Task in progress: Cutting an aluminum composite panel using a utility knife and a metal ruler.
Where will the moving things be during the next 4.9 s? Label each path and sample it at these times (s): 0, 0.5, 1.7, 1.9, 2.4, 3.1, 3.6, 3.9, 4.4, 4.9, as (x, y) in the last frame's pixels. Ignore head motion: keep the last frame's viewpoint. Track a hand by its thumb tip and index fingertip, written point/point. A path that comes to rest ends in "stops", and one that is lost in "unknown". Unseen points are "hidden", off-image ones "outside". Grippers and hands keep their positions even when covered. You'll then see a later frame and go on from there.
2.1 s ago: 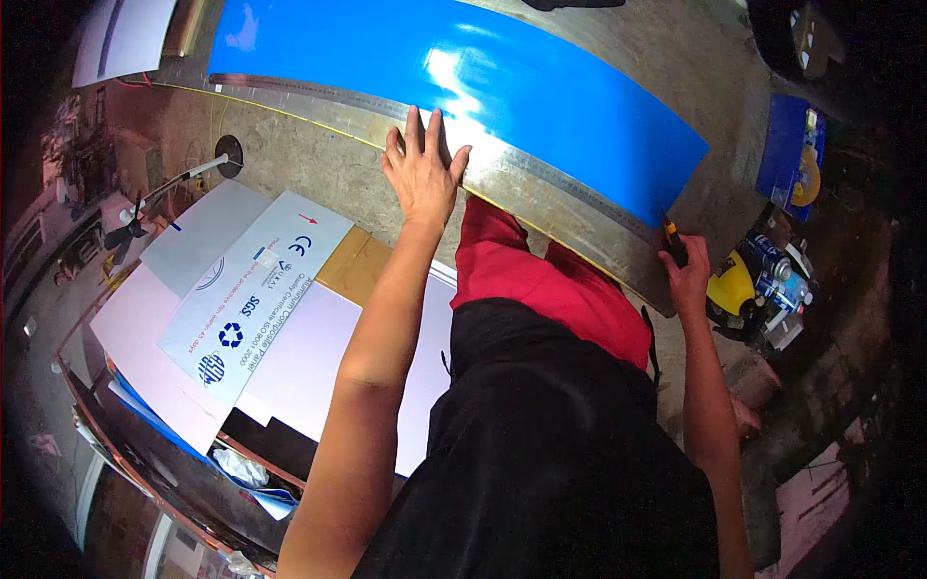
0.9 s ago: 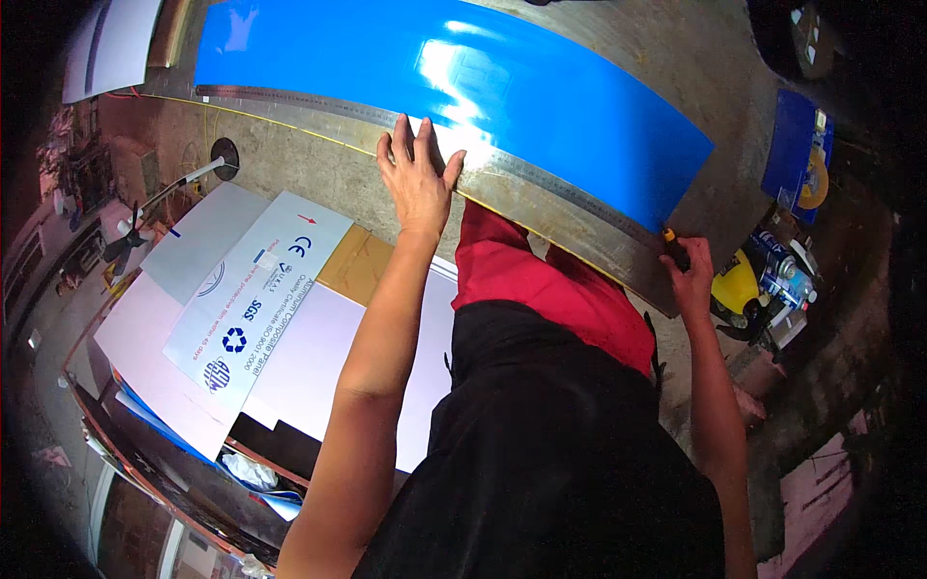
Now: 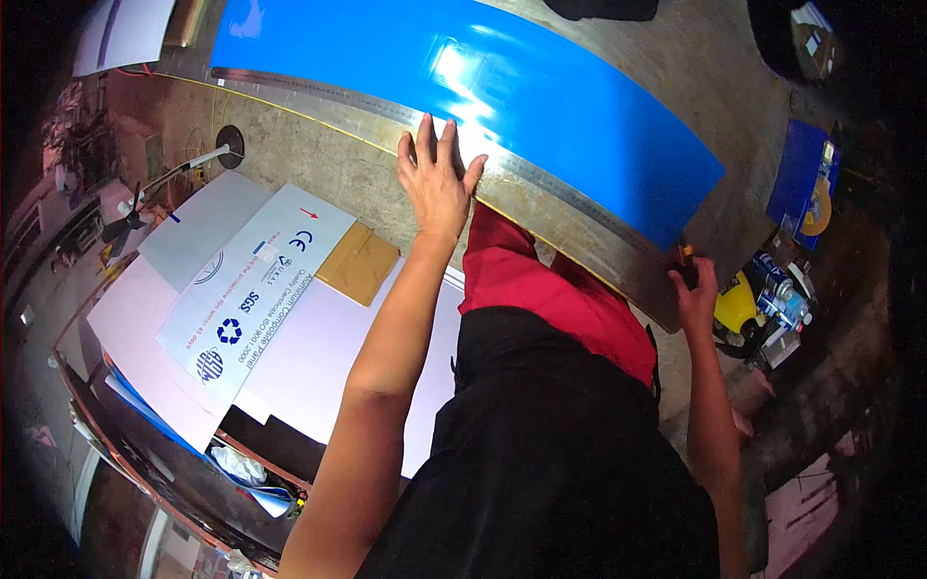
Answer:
yellow and black utility knife: (688, 262) (700, 247) (728, 277) (724, 277) (718, 274) (724, 272) (727, 269) (727, 266) (718, 259) (698, 247)
long metal ruler: (478, 143) (472, 138) (373, 100) (377, 105) (379, 105) (380, 105) (381, 101) (384, 102) (436, 120) (465, 136)
left hand: (481, 160)/(452, 122) (486, 159)/(454, 124) (334, 94)/(319, 75) (330, 96)/(317, 78) unknown
right hand: (670, 275)/(685, 259) (680, 258)/(697, 256) (705, 279)/(728, 270) (703, 281)/(724, 271) (699, 277)/(715, 271) (702, 278)/(720, 268) (706, 276)/(726, 261) (706, 271)/(721, 261) (696, 262)/(710, 255) (680, 255)/(697, 256)

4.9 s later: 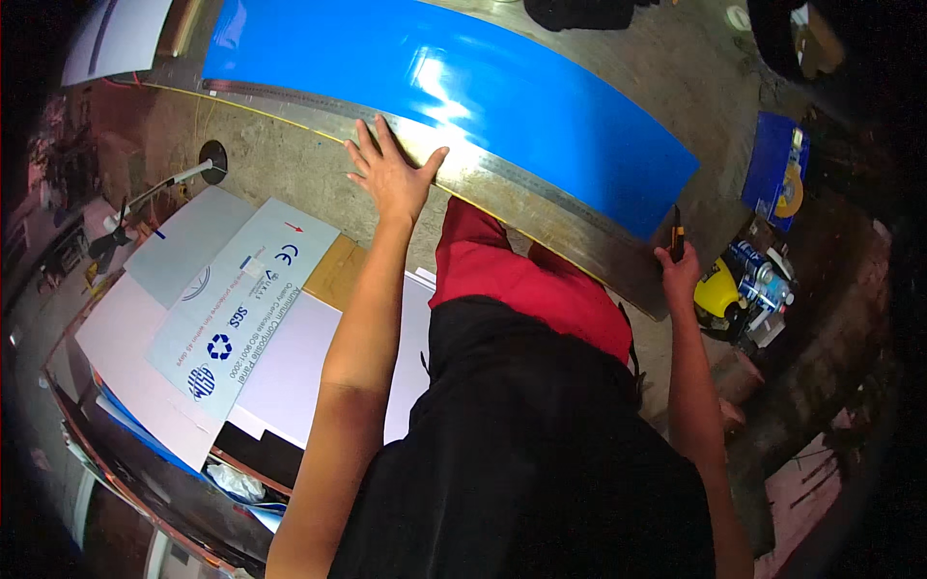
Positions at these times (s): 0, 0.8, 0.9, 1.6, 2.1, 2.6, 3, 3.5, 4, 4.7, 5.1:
yellow and black utility knife: (676, 239) (675, 236) (677, 237) (678, 240) (678, 239) (680, 240) (687, 247) (704, 262) (708, 267) (703, 261) (703, 257)
long metal ruler: (452, 143) hidden hidden hidden hidden (451, 143) (426, 137) (369, 118) stops
right hand: (660, 247)/(676, 248) (651, 246)/(670, 240) (653, 245)/(670, 239) (662, 247)/(673, 249) (658, 244)/(666, 249) (657, 249)/(669, 250) (666, 254)/(675, 256) (683, 266)/(697, 255) (687, 269)/(704, 261) (684, 267)/(696, 261) (682, 262)/(699, 252)

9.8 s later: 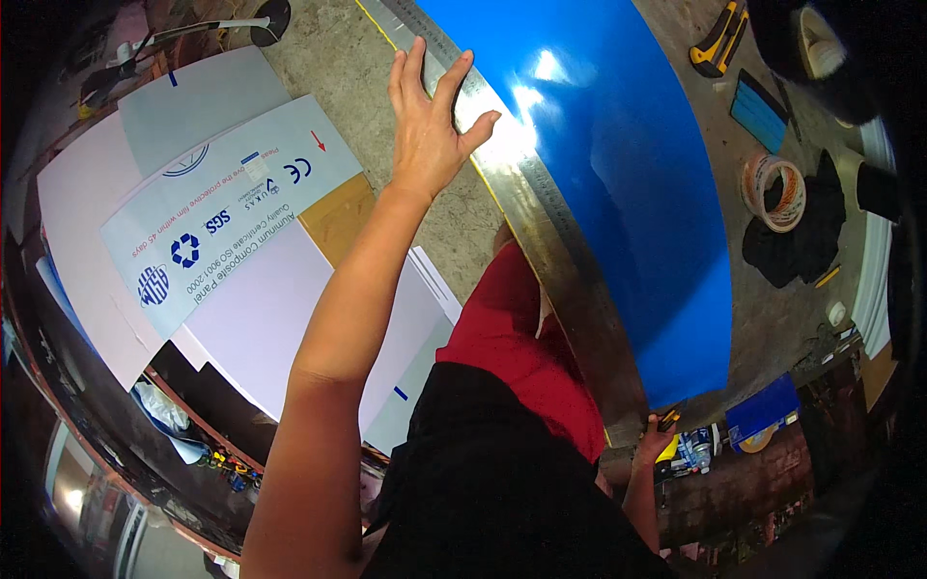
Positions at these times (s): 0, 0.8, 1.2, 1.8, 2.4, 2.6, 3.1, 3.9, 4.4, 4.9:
yellow and black utility knife: (668, 420) (668, 421) (666, 421) (669, 414) (693, 415) (701, 369) (627, 184) outside outside outside
long metal ruler: (530, 169) (528, 164) (528, 166) (531, 161) (535, 143) (497, 109) (472, 77) (420, 27) (416, 26) (435, 32)
right hand: (652, 414)/(667, 409) (656, 418)/(665, 414) (653, 418)/(665, 410) (654, 411)/(667, 407) (679, 410)/(696, 405) (682, 368)/(692, 362) (613, 220)/(633, 180) (430, 27)/outside (431, 35)/outside (441, 19)/outside

